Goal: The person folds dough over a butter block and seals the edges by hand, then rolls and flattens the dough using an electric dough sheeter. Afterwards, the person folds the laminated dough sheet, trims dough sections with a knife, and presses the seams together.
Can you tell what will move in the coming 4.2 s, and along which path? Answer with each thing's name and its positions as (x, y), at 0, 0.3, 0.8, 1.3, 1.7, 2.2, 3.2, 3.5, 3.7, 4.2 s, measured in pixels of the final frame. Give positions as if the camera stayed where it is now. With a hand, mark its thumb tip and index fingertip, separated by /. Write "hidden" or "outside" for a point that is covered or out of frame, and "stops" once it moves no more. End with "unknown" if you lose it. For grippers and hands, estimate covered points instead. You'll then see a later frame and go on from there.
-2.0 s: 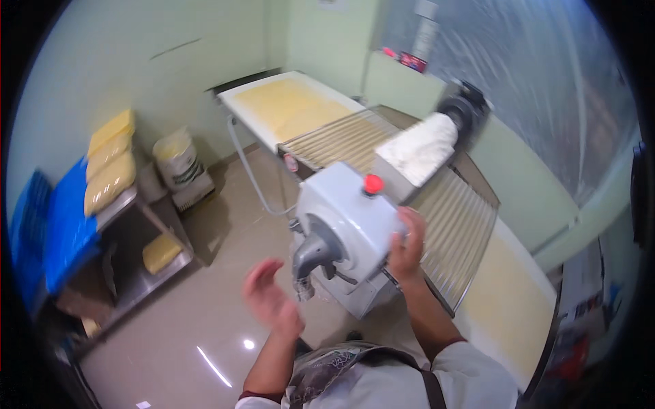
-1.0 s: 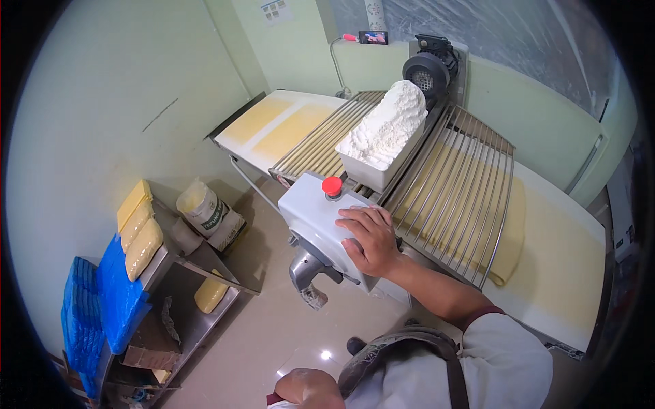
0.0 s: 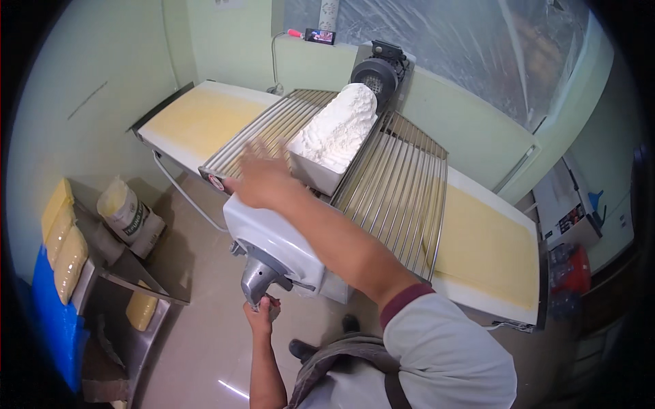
yellow dough sheet: (450, 235) (450, 235) (450, 235) (521, 244) (520, 240) (506, 238) (368, 201) stops
grey sheeter adjustment lever: (256, 284) (256, 281) (271, 285) (305, 292) (305, 292) (305, 292) (254, 276) (265, 277) stops
left hand: (266, 296)/(272, 299) (265, 293)/(271, 299) (273, 322)/(267, 307) (428, 254)/(410, 244) (437, 234)/(427, 234) (438, 230)/(430, 217) (263, 285)/(259, 286) (281, 287)/(281, 288) (286, 286)/(283, 286) (279, 286)/(271, 286)
right hand: (235, 189)/(248, 164) (225, 207)/(226, 179) (478, 261)/(482, 256) (533, 281)/(537, 283) (535, 276)/(531, 279) (530, 288)/(531, 285) (364, 250)/(352, 230) (222, 203)/(239, 187) (224, 197)/(246, 185) (219, 201)/(248, 185)

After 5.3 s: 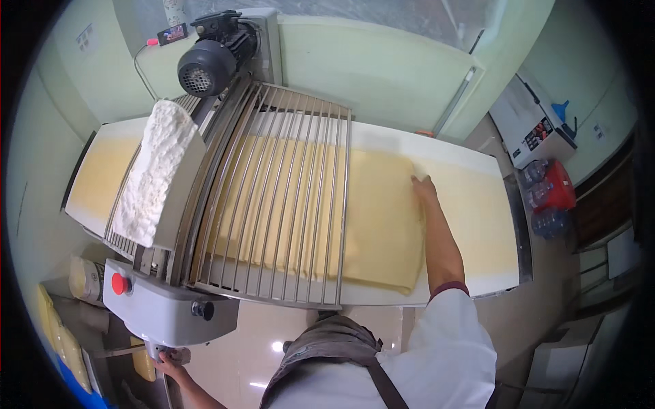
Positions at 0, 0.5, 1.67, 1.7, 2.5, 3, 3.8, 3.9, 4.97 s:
yellow dough sheet: (322, 213) (294, 210) (224, 235) stops
grey sheeter adjustment lever: (164, 354) (152, 367) (162, 341) (162, 341) (180, 325) (181, 325) (162, 350) stops
left hand: (157, 347)/(151, 342) (155, 362)/(150, 356) (162, 342)/(167, 340) (164, 340)/(168, 339) (190, 332)/(186, 332) (193, 333)/(186, 332) (150, 350)/(139, 340) (124, 336)/(114, 325) (97, 249)/(102, 260)
right hand: (414, 175)/(430, 174) (356, 165)/(358, 166) (269, 263)/(265, 242) (245, 282)/(238, 261) (218, 248)/(204, 251) (136, 207)/(127, 177) (128, 131)/(143, 129) (144, 104)/(149, 117) (495, 250)/(500, 245)

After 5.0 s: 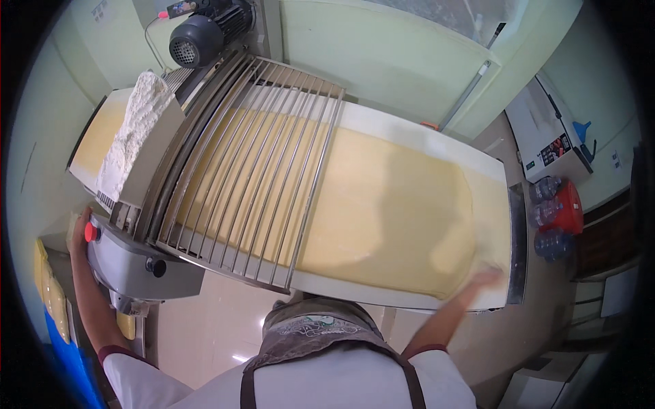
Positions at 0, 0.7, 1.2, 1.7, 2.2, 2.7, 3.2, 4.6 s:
grey sheeter adjustment lever: (127, 305) (127, 305) (127, 305) (127, 305) (127, 305) (133, 292) (129, 294) (120, 298)
left hand: (89, 205)/(93, 215) (91, 211)/(90, 213) (88, 209)/(93, 219) (84, 206)/(91, 206) (96, 234)/(96, 229) (157, 292)/(154, 291) (154, 291)/(150, 290) (119, 168)/(115, 156)
right hand: (485, 263)/(491, 258) (482, 257)/(480, 250) (470, 228)/(483, 229) (443, 264)/(465, 262) (389, 245)/(411, 232) (355, 246)/(376, 230) (350, 255)/(355, 226) (140, 286)/(146, 287)

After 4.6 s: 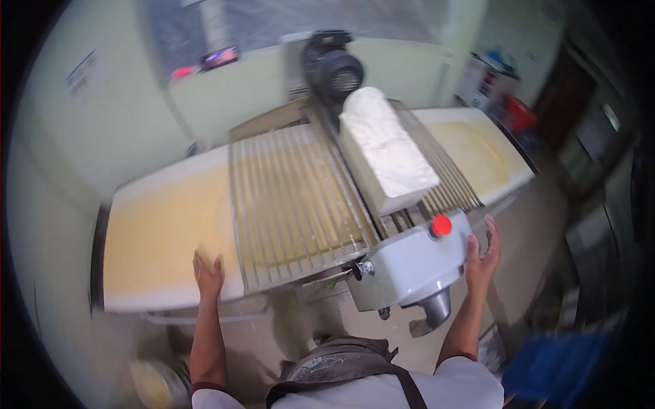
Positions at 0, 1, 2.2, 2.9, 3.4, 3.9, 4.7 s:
yellow dough sheet: (312, 194) (216, 226) (225, 226) (178, 243) (175, 253) (163, 237) (150, 250)
left hand: (216, 260)/(197, 251) (142, 215)/(145, 220) (242, 212)/(238, 186) (145, 235)/(142, 219) (143, 207)/(145, 197) (187, 188)/(187, 190) (160, 192)/(158, 196)
right hand: (475, 236)/(486, 220) (143, 263)/(144, 259) (348, 250)/(368, 233) (447, 232)/(467, 215) (183, 287)/(195, 274) (171, 292)/(181, 288) (157, 294)/(166, 291)

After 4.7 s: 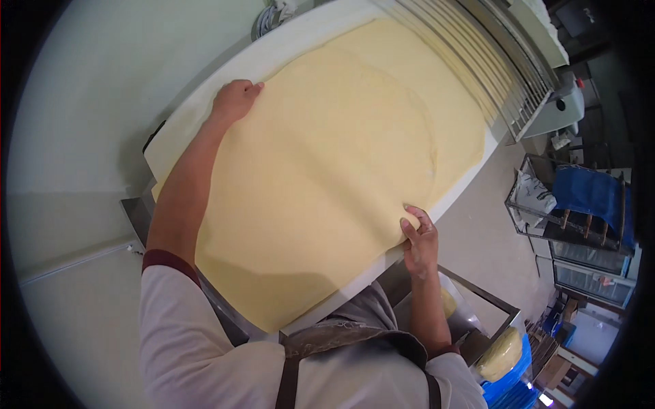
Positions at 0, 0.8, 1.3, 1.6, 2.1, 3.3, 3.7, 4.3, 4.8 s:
yellow dough sheet: (322, 174) (327, 164) (305, 176) (297, 186) (285, 196) (303, 188) (300, 183) (314, 173) (335, 150)
left hand: (261, 82)/(248, 95) (287, 63)/(274, 80) (241, 100)/(231, 113) (220, 115)/(211, 127) (198, 138)/(193, 146) (214, 128)/(205, 131) (228, 114)/(217, 123) (275, 74)/(268, 75) (279, 65)/(261, 63)
right hand: (399, 222)/(404, 208) (387, 234)/(398, 219) (357, 259)/(366, 244) (341, 276)/(351, 262) (308, 300)/(317, 285) (349, 269)/(356, 252) (364, 259)/(370, 242) (401, 218)/(404, 201) (431, 190)/(427, 183)

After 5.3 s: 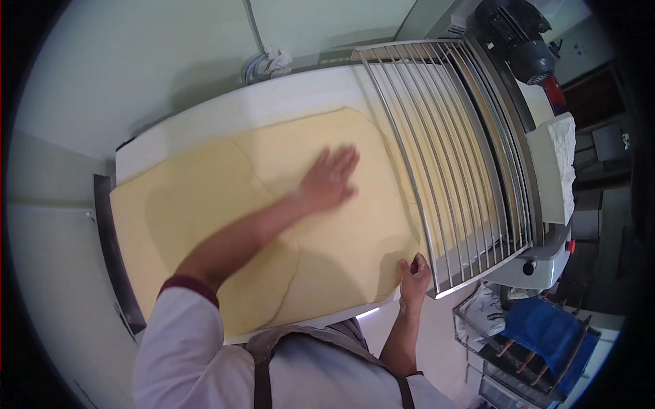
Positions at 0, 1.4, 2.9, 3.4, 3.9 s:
yellow dough sheet: (271, 220) (224, 237) (227, 243) (222, 249) (226, 245)
left hand: (352, 188)/(355, 154) (283, 147)/(282, 128) (344, 252)/(335, 213) (357, 301)/(349, 261) (319, 203)/(294, 172)
right hand: (401, 260)/(410, 250) (321, 293)/(309, 279) (347, 301)/(343, 289) (360, 295)/(358, 285) (332, 205)/(342, 176)

